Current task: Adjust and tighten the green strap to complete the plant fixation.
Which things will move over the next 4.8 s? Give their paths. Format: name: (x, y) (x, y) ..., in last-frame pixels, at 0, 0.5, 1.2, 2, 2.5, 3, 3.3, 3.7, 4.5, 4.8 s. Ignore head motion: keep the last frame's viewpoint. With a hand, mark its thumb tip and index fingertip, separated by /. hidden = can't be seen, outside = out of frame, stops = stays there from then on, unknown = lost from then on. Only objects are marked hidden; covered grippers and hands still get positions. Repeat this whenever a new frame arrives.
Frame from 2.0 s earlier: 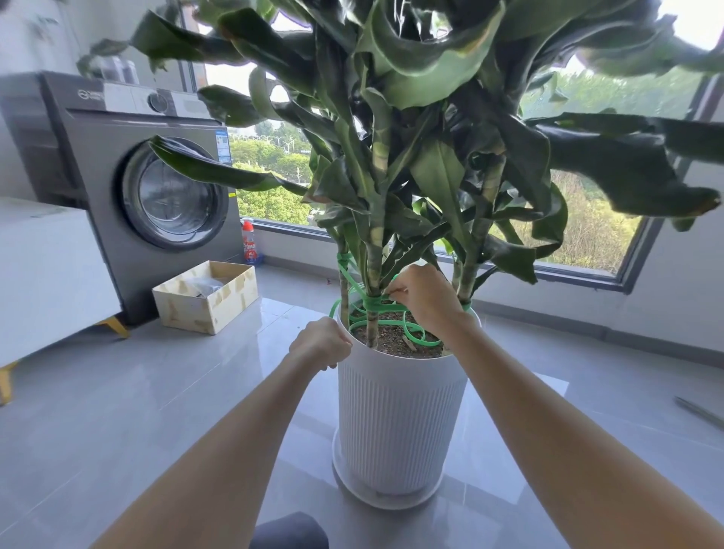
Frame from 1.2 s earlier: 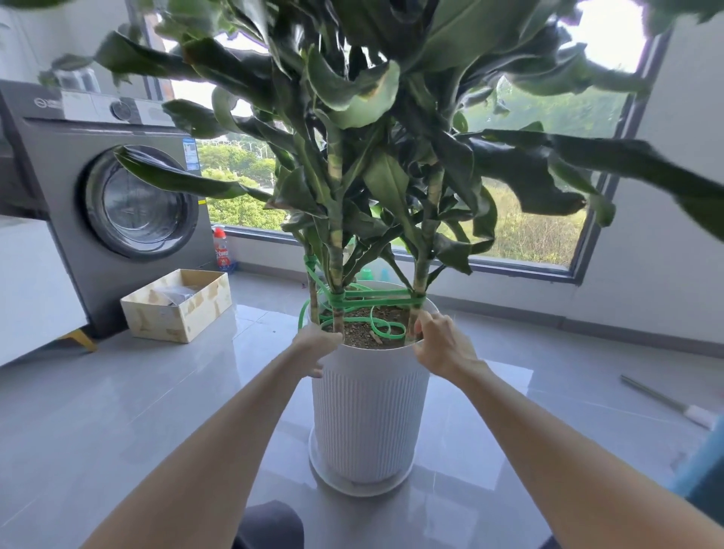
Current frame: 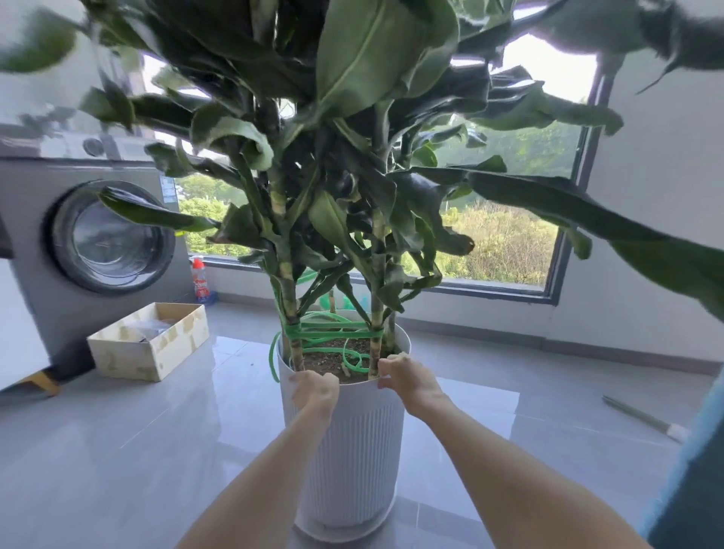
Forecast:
leafy plant in white ribbed pot: (348, 430) (336, 436) (350, 445) (337, 444) (329, 451) (333, 452) (333, 452) (342, 448) stops
green strap: (330, 337) (330, 337) (330, 337) (330, 337) (330, 337) (330, 337) (330, 337) (330, 337) (327, 372) (322, 369)
left hand: (324, 379)/(299, 384) (297, 383)/(289, 383) (341, 388)/(314, 404) unknown
right hand: (379, 377)/(382, 372) (363, 388)/(357, 392) (403, 382)/(390, 381) (364, 381)/(361, 373) (346, 397)/(340, 409) (358, 402)/(370, 403) (355, 405)/(371, 407) (347, 405)/(364, 404) (349, 386)/(341, 388) (344, 385)/(342, 379)

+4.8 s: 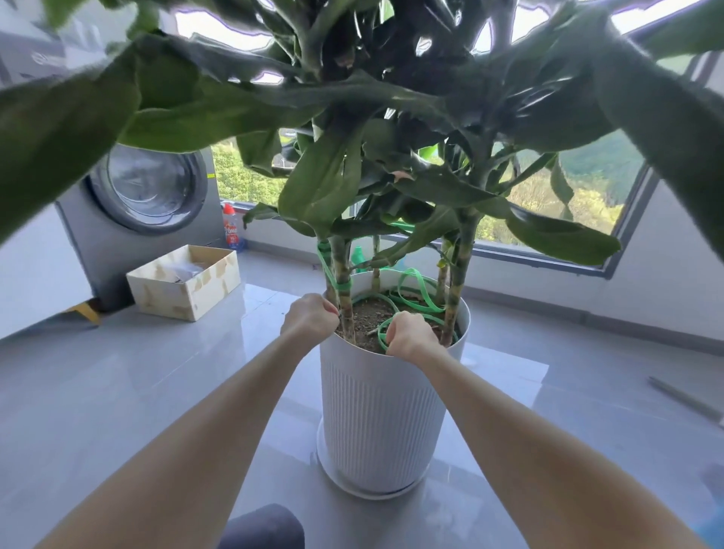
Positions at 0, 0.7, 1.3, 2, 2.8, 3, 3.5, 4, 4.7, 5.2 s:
green strap: (387, 324) (385, 308) (395, 346) (413, 367) (372, 387) (364, 376) (355, 356) (340, 377) (327, 396) (354, 388)
left hand: (323, 312)/(340, 311) (320, 322)/(338, 322) (372, 318)/(373, 314) (381, 322)/(374, 316) (338, 355)/(325, 328) (339, 344)/(331, 355) (329, 294)/(323, 316) (300, 293)/(309, 298) (288, 286)/(285, 303) (281, 305)/(278, 305)
right hand: (395, 342)/(391, 336) (390, 296)/(387, 299) (391, 303)/(423, 310) (403, 303)/(433, 312) (396, 305)/(394, 315) (397, 306)/(393, 315) (390, 309)/(386, 318) (366, 325)/(377, 347) (359, 347)/(366, 357) (411, 325)/(421, 331)

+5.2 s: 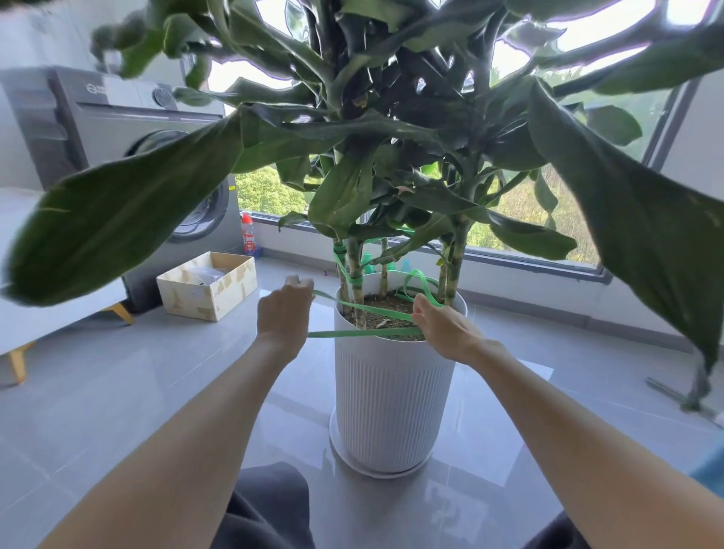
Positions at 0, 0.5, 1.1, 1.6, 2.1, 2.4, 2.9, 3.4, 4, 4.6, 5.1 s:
green strap: (368, 329) (371, 299) (369, 329) (378, 311) (381, 334) (375, 318) (364, 308) (361, 300) (363, 300) (336, 288) (354, 285)
left hand: (305, 296)/(302, 296) (364, 312)/(362, 322) (331, 332)/(323, 338) (322, 335)/(314, 331) (357, 325)/(365, 312) (374, 325)/(374, 335) (352, 321)/(343, 328) (350, 302)/(349, 315) (348, 298)/(350, 299) (319, 281)/(319, 285) (347, 280)/(346, 281)
right hand: (413, 313)/(421, 318) (390, 301)/(390, 311) (407, 304)/(409, 314) (395, 311)/(397, 320) (385, 320)/(391, 329) (385, 304)/(389, 314) (388, 294)/(390, 294) (373, 290)/(376, 289) (378, 290)/(378, 294) (376, 286)/(375, 284) (368, 285)/(372, 281)

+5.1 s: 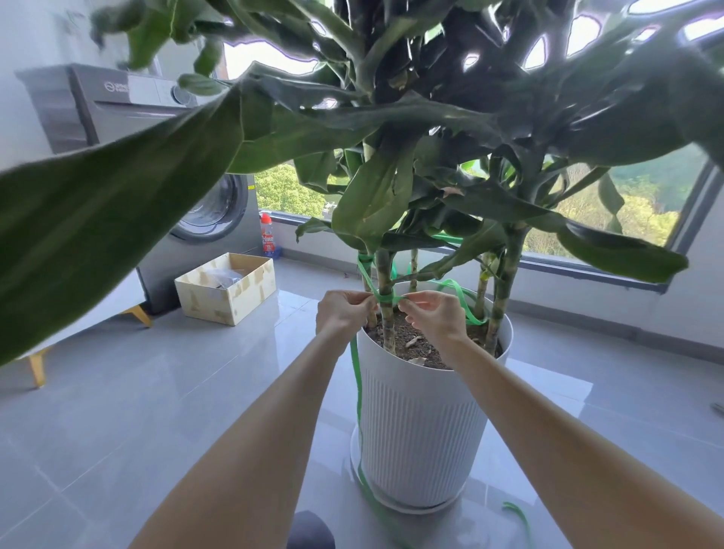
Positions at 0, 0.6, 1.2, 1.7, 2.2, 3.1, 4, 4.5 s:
green strap: (382, 300) (383, 301) (380, 301) (382, 301) (379, 299) (378, 301) (383, 301) (384, 326)
left hand: (375, 295)/(373, 296) (372, 302)/(370, 302) (371, 306)/(371, 304) (368, 303)/(369, 300) (370, 307)/(369, 305) (367, 307)/(366, 306) (377, 315)/(371, 311) (391, 312)/(376, 316)
right hand: (399, 301)/(403, 296) (394, 307)/(398, 304) (382, 304)/(387, 303) (396, 312)/(393, 312) (384, 300)/(388, 300) (389, 294)/(392, 295) (412, 345)/(408, 340) (397, 364)/(393, 356)

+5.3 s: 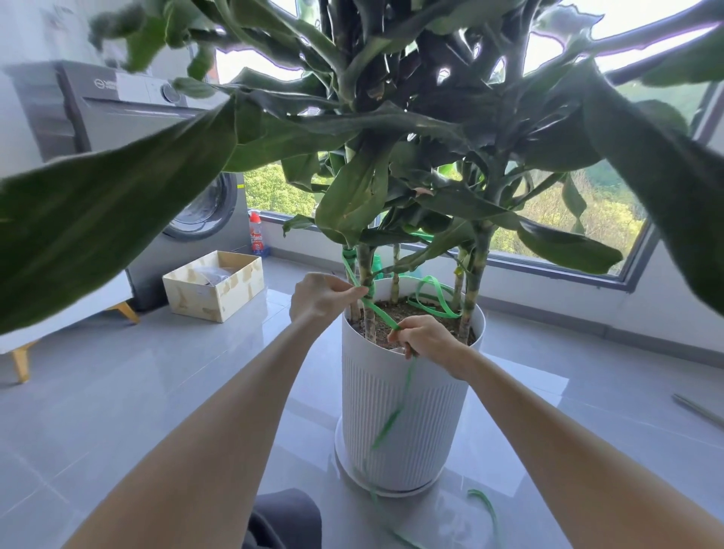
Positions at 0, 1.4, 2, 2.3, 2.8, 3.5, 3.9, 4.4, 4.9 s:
green strap: (385, 319) (373, 321) (368, 318) (364, 311) (353, 305) (358, 307) (370, 304) (377, 297) (370, 294)
left hand: (366, 283)/(356, 294) (348, 285)/(349, 286) (356, 284)/(356, 283) (357, 283)/(356, 284) (359, 283)/(356, 279) stops
right hand: (404, 338)/(390, 346) (375, 325)/(365, 337) (375, 315)/(368, 321) (369, 317)/(362, 311) (362, 323)/(342, 323) (366, 323)/(364, 322) (381, 302)/(385, 316) (401, 291)/(398, 301) (384, 290)/(375, 294)

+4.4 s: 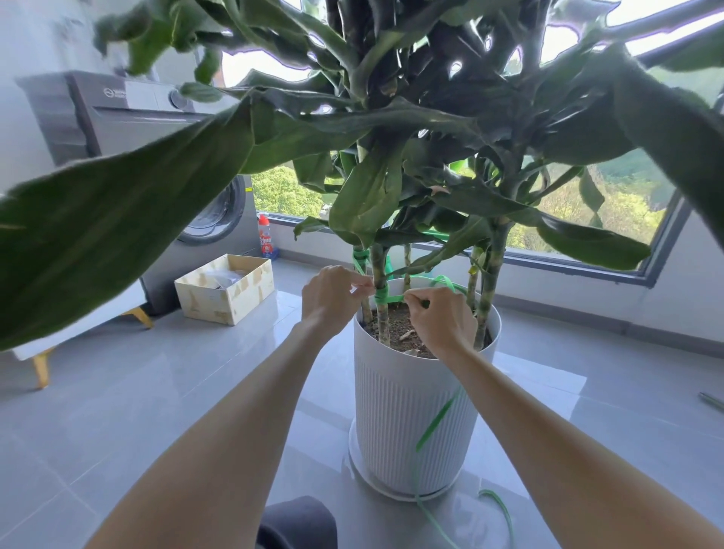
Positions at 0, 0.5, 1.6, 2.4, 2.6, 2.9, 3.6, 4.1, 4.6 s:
green strap: (390, 299) (383, 296) (380, 297) (379, 300) (376, 299) (377, 298) (372, 302) (374, 306) (376, 326)
left hand: (371, 281)/(371, 276) (371, 281)/(369, 278) (372, 284)/(363, 286) (372, 283)/(365, 281) (356, 276)/(354, 277) (361, 294)/(361, 282) (360, 316)/(343, 316) (352, 304)/(338, 325) (358, 326)/(352, 350)
right hand: (414, 293)/(412, 303) (397, 291)/(388, 296) (388, 291)/(384, 284) (382, 293)/(366, 288) (380, 297)/(366, 292) (382, 298)/(368, 293) (383, 293)/(370, 299) (386, 300)/(380, 290) (403, 332)/(388, 327)

